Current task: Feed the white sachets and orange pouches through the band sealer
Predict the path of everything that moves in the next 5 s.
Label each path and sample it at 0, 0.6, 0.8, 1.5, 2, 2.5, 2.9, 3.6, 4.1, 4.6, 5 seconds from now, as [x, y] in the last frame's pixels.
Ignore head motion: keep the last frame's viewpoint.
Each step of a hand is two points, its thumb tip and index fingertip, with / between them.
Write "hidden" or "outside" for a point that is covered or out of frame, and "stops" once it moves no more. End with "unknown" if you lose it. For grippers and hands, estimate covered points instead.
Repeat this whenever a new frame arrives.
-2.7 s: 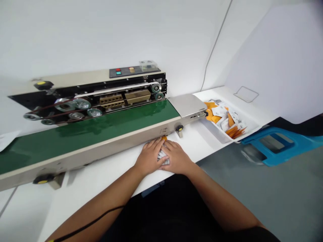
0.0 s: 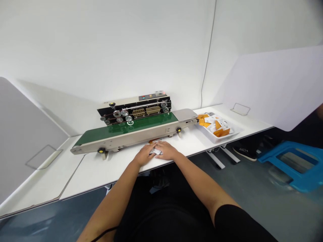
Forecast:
left hand: [154, 154]/[156, 144] [153, 153]/[155, 147] [152, 153]/[155, 145] [156, 155]/[154, 144] [154, 151]/[153, 144] [154, 154]/[156, 145] [154, 152]/[153, 144] [152, 153]/[156, 148] [152, 150]/[155, 144] [155, 152]/[154, 144] [147, 151]/[148, 148]
right hand: [155, 157]/[153, 146] [157, 150]/[158, 140] [157, 151]/[157, 141] [156, 152]/[157, 141] [157, 150]/[156, 142] [156, 150]/[157, 141] [156, 153]/[155, 144] [157, 151]/[155, 143] [160, 148]/[154, 143] [163, 145]/[157, 139] [167, 140]/[167, 136]

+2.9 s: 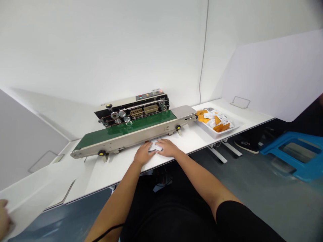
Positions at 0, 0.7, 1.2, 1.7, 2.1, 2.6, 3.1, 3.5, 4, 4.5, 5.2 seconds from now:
translucent white plastic tray: [33, 195] [33, 195] [33, 195] [33, 195] [33, 195] [51, 175] [67, 167] [90, 156] stops
white printed sachet: hidden hidden hidden hidden [164, 138] [162, 140] [162, 142] [155, 128] [148, 110] [126, 112] [126, 112]
left hand: [155, 151]/[153, 143] [153, 152]/[157, 147] [153, 149]/[155, 143] [155, 151]/[154, 143] [147, 151]/[148, 148] [80, 181]/[62, 179] [89, 177]/[80, 175] [147, 169]/[150, 165] [162, 153]/[161, 155] [162, 153]/[161, 154] [158, 144]/[160, 141]
right hand: [156, 153]/[155, 144] [157, 151]/[155, 142] [161, 147]/[154, 142] [163, 144]/[157, 138] [167, 139]/[166, 134] [166, 141]/[167, 138] [168, 140]/[168, 137] [172, 130]/[172, 129] [169, 109]/[171, 108] [167, 134]/[166, 132] [169, 139]/[167, 140]

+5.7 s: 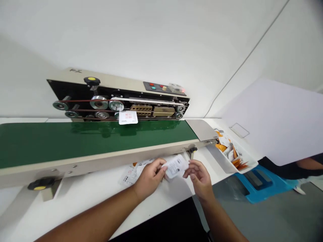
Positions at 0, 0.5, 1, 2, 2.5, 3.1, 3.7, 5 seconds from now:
white printed sachet: [176, 167] [198, 126] [178, 119] [178, 119] [178, 119] [178, 119] [178, 119] hidden
white printed sachet: hidden hidden hidden [175, 167] [197, 135] [175, 120] stops
white printed sachet: hidden hidden hidden hidden hidden hidden [152, 173] [200, 119]
left hand: [168, 167]/[168, 170] [171, 184]/[174, 180] [172, 188]/[174, 189] [168, 172]/[168, 159] [167, 175]/[169, 166] [173, 193]/[176, 192] [177, 216]/[175, 216] [172, 185]/[172, 174]
right hand: [187, 175]/[187, 164] [202, 131]/[203, 130] [194, 121]/[193, 121] [177, 170]/[177, 164] [200, 140]/[197, 137] [190, 131]/[188, 129] [157, 176]/[149, 171] [202, 124]/[202, 123]

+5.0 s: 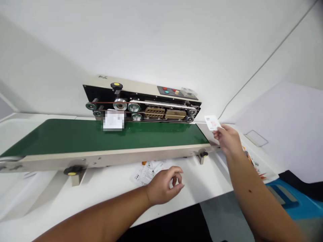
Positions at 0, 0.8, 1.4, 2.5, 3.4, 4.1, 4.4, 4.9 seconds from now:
white printed sachet: [212, 123] [180, 121] [180, 121] [180, 121] [180, 121] hidden hidden hidden
white printed sachet: hidden [166, 177] [179, 169] [182, 169] hidden [168, 121] stops
left hand: [182, 186]/[183, 175] [187, 237]/[178, 227] [180, 186]/[185, 180] [177, 169]/[175, 169] [180, 178]/[180, 177] [184, 192]/[184, 192] [176, 177]/[180, 168] [176, 169]/[178, 171]
right hand: [215, 128]/[215, 127] [173, 179]/[168, 168] [178, 170]/[177, 161] [187, 173]/[185, 169] unknown

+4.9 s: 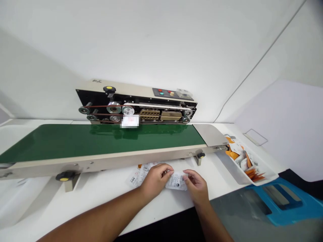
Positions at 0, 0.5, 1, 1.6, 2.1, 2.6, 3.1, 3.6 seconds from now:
white printed sachet: [177, 180] [182, 168] [201, 122] [177, 122] stops
white printed sachet: hidden hidden hidden hidden [144, 179] [143, 180] [150, 176] [177, 170]
left hand: [173, 172]/[174, 174] [177, 173]/[173, 173] [175, 175]/[175, 175] [179, 206]/[176, 206] [171, 224]/[171, 222] [178, 220]/[170, 220] [177, 224]/[171, 224] [180, 186]/[174, 183]
right hand: [184, 176]/[183, 174] [184, 175]/[183, 173] [202, 125]/[202, 124] [184, 148]/[181, 143] [156, 191]/[149, 175] [147, 189]/[138, 179] [160, 181]/[153, 179] [180, 161]/[179, 160]

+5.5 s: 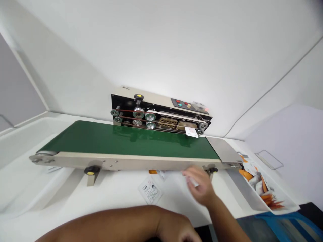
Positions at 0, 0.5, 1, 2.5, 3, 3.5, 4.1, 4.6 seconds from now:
white printed sachet: [150, 191] [151, 191] [177, 180] [199, 133] [184, 131] stops
white printed sachet: [165, 174] [165, 174] [165, 174] [165, 174] [162, 176] [185, 181] [190, 191] [221, 147]
right hand: [186, 180]/[181, 171] [160, 212]/[151, 193] [185, 181]/[179, 177] [205, 134]/[205, 134] [167, 193]/[162, 176] [193, 183]/[186, 182] [198, 190]/[195, 187] [226, 154]/[227, 150]

